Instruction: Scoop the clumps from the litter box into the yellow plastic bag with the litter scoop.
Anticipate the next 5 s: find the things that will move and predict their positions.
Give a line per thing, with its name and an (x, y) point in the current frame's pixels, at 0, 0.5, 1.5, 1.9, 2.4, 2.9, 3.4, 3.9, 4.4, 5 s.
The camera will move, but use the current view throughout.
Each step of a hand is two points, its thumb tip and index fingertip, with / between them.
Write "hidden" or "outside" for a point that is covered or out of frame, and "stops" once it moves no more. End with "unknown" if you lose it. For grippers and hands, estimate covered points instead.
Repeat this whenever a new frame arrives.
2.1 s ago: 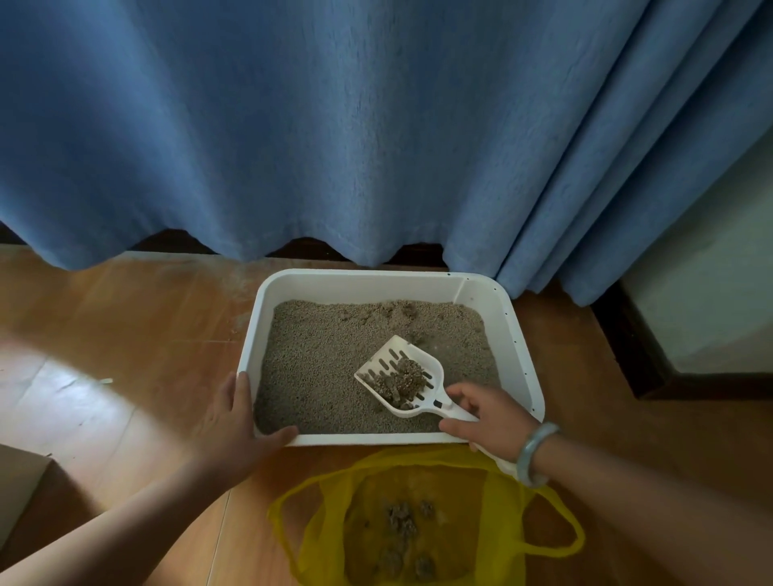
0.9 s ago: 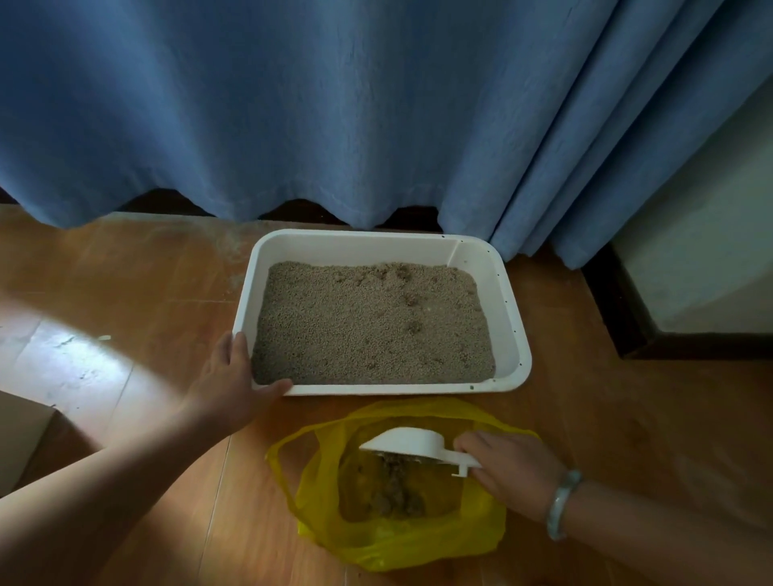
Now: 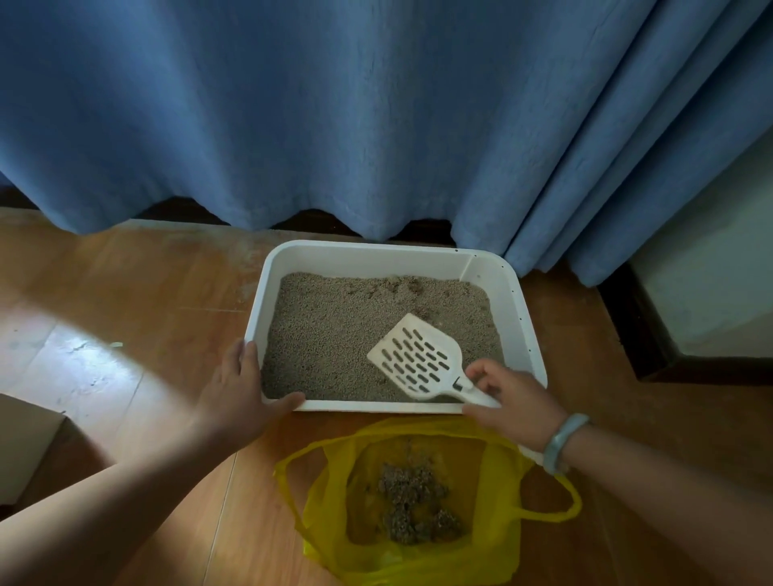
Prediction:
white slotted litter scoop: (438, 371) (475, 370) (420, 317) (418, 314) (417, 319) (418, 327) (389, 310) (390, 307) (386, 311) (403, 356)
left hand: (303, 389)/(249, 335) (308, 377)/(251, 324) (302, 374)/(256, 321) (301, 376)/(256, 322) (304, 378)/(254, 321) (306, 378)/(255, 319) (300, 376)/(256, 323) (299, 377)/(257, 321) (306, 377)/(255, 320) (311, 389)/(252, 328)
right hand: (462, 409)/(462, 383) (493, 379)/(499, 374) (420, 331)/(431, 325) (416, 336)/(427, 327) (424, 340)/(429, 329) (421, 342)/(426, 345) (384, 324)/(398, 320) (383, 329)/(394, 324) (388, 339)/(396, 327) (419, 394)/(422, 369)

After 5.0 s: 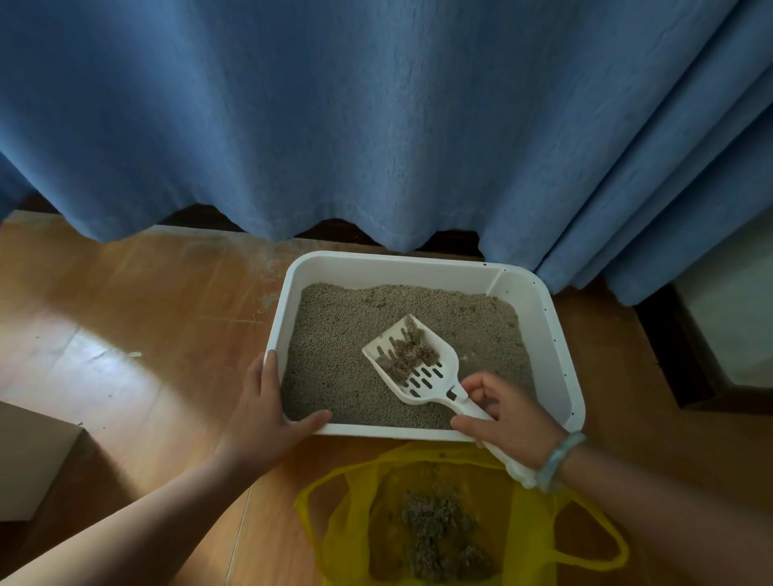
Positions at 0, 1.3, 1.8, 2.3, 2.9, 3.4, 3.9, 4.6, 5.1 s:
white slotted litter scoop: (431, 379) (470, 519) (453, 529) (459, 514) (458, 464) (490, 365) (541, 383) (465, 372) (430, 362)
left hand: (333, 411)/(273, 344) (327, 409)/(272, 349) (328, 408)/(273, 348) (327, 409)/(271, 349) (328, 408)/(273, 348) (335, 397)/(275, 345) (341, 400)/(293, 344) stops
right hand: (449, 422)/(452, 394) (521, 552)/(497, 528) (523, 521)/(487, 513) (521, 529)/(490, 512) (487, 516)/(481, 472) (516, 384)/(508, 369) (569, 358)/(569, 375) (487, 378)/(481, 367) (447, 376)/(444, 361)

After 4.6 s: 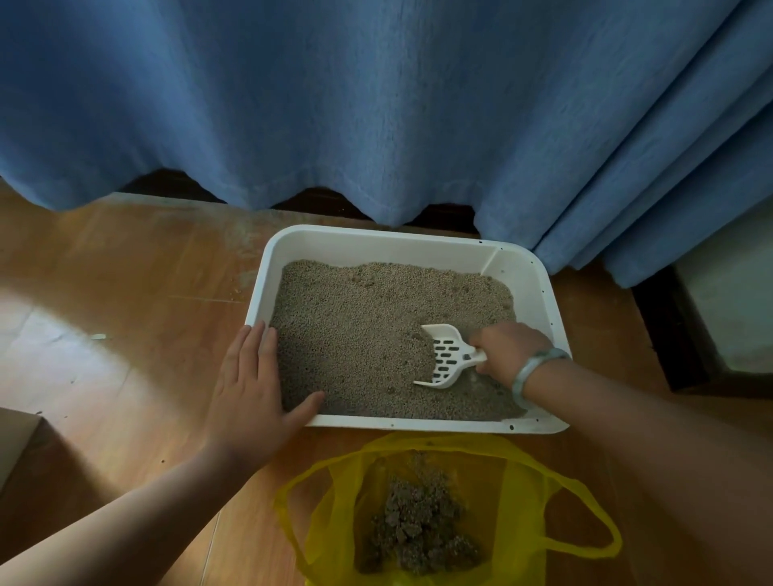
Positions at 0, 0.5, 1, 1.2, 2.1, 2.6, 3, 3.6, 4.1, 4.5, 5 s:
white slotted litter scoop: (457, 356) (420, 346) (439, 299) (426, 287) (350, 281) (358, 282) (347, 284) (370, 294) (397, 291) (397, 287) (368, 279)
left hand: (322, 389)/(273, 331) (318, 389)/(268, 328) (304, 350)/(243, 294) (302, 356)/(249, 296) (309, 361)/(256, 294) (309, 357)/(257, 295) (307, 352)/(254, 297) (303, 345)/(251, 295) (302, 340)/(246, 290) (302, 341)/(249, 293) (304, 344)/(252, 292)
right hand: (479, 363)/(473, 351) (437, 361)/(434, 345) (460, 301)/(461, 298) (455, 284)/(447, 279) (368, 289)/(359, 272) (376, 294)/(368, 279) (364, 300)/(358, 286) (391, 312)/(383, 292) (418, 300)/(411, 284) (418, 295)/(416, 290) (390, 281)/(388, 276)

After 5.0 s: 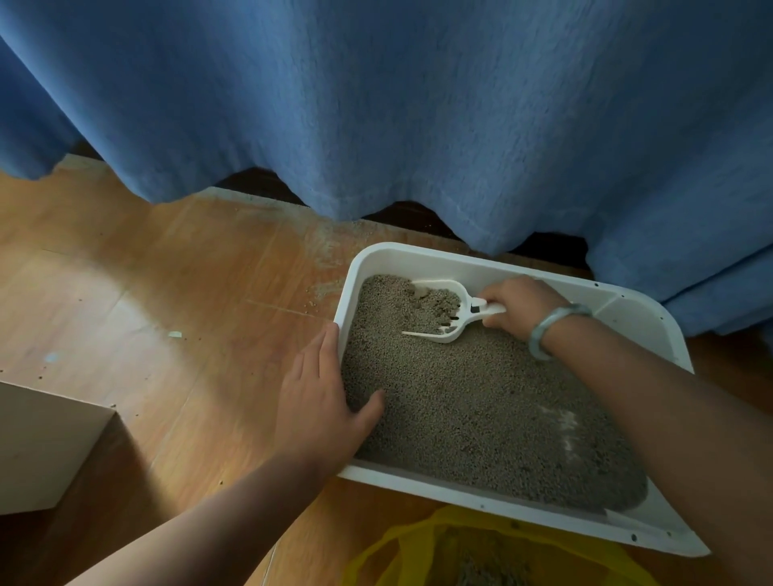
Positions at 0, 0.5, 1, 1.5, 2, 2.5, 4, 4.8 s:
white slotted litter scoop: (457, 311) (419, 315) (425, 319) (490, 343) (507, 398) (536, 440) outside outside
left hand: (386, 385)/(336, 317) (386, 384)/(328, 314) (384, 381)/(328, 314) (380, 392)/(324, 327) (396, 455)/(322, 353) (388, 450)/(322, 365) (368, 456)/(321, 374) (369, 457)/(320, 371)
right hand: (483, 318)/(480, 310) (441, 331)/(431, 308) (453, 338)/(443, 317) (515, 367)/(506, 342) (534, 431)/(523, 396) (559, 492)/(550, 441) outside outside

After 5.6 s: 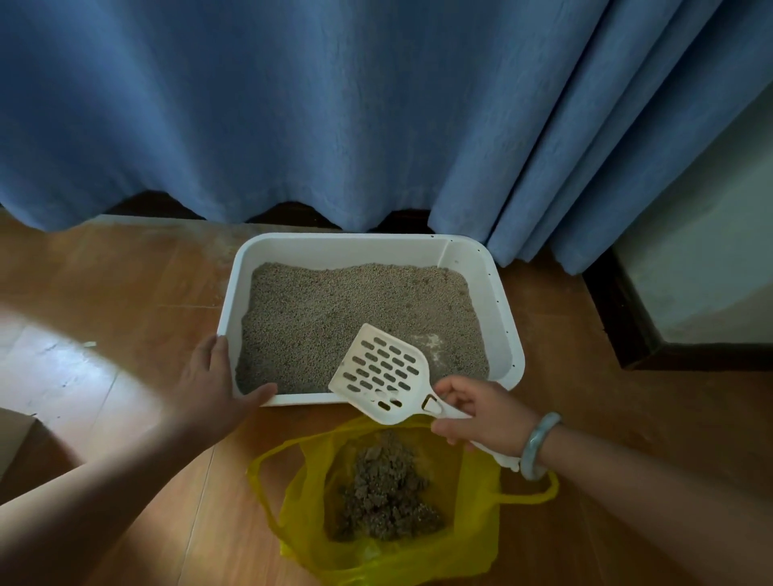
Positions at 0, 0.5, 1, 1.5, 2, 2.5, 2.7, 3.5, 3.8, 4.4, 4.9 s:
white slotted litter scoop: (411, 390) (393, 321) (354, 297) (303, 291) (331, 299) (357, 303) (367, 307) (403, 345) (404, 353) (411, 357) (411, 450)
left hand: (276, 383)/(222, 330) (267, 370)/(222, 314) (269, 360)/(222, 308) (269, 362)/(224, 308) (269, 355)/(223, 308) (274, 364)/(220, 319) (279, 372)/(221, 322) (273, 381)/(223, 327) stops
right hand: (430, 426)/(427, 398) (414, 335)/(411, 325) (385, 299)/(389, 300) (327, 297)/(324, 295) (359, 313)/(353, 296) (387, 314)/(378, 298) (400, 318)/(391, 302) (430, 350)/(425, 342) (432, 355)/(421, 333) (438, 373)/(426, 350) (447, 462)/(432, 437)

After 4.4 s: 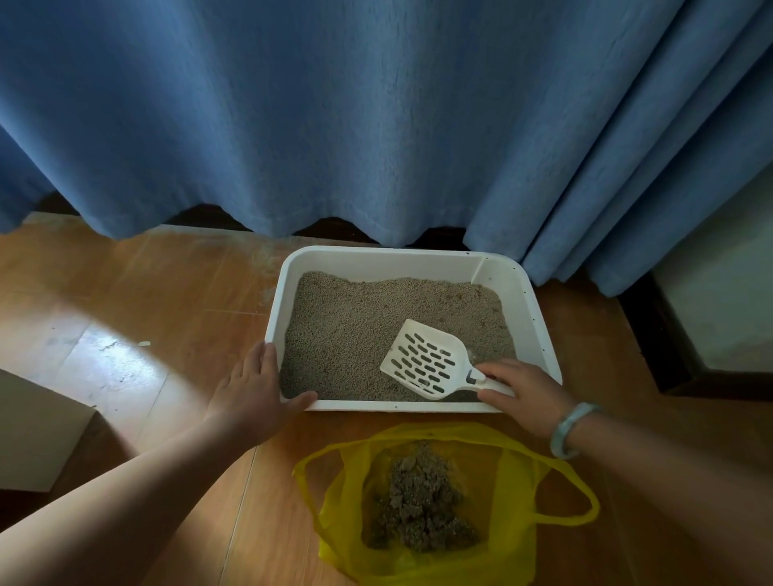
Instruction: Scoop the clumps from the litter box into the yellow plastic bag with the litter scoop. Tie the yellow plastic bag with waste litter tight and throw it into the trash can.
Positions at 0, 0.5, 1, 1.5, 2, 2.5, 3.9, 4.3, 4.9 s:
white slotted litter scoop: (452, 370) (454, 459) (446, 486) (445, 477) (487, 391) (601, 374) (583, 398) stops
yellow plastic bag: (428, 507) (428, 507) (428, 507) (428, 507) (428, 507) (428, 507) (425, 509) (426, 518) (423, 492)
left hand: (317, 387)/(270, 334) (316, 388)/(270, 336) (315, 389)/(270, 336) (316, 388)/(274, 337) (366, 417)/(355, 395) (421, 436)/(416, 410) (400, 461)/(398, 396) (346, 479)/(324, 443) (414, 377)/(420, 372)
right hand: (476, 387)/(463, 364) (486, 475)/(470, 450) (495, 494)/(464, 482) (490, 493)/(473, 468) (495, 451)/(501, 408) (601, 415)/(612, 401) (506, 485)/(491, 459) (408, 439)/(394, 417) (432, 380)/(425, 375)

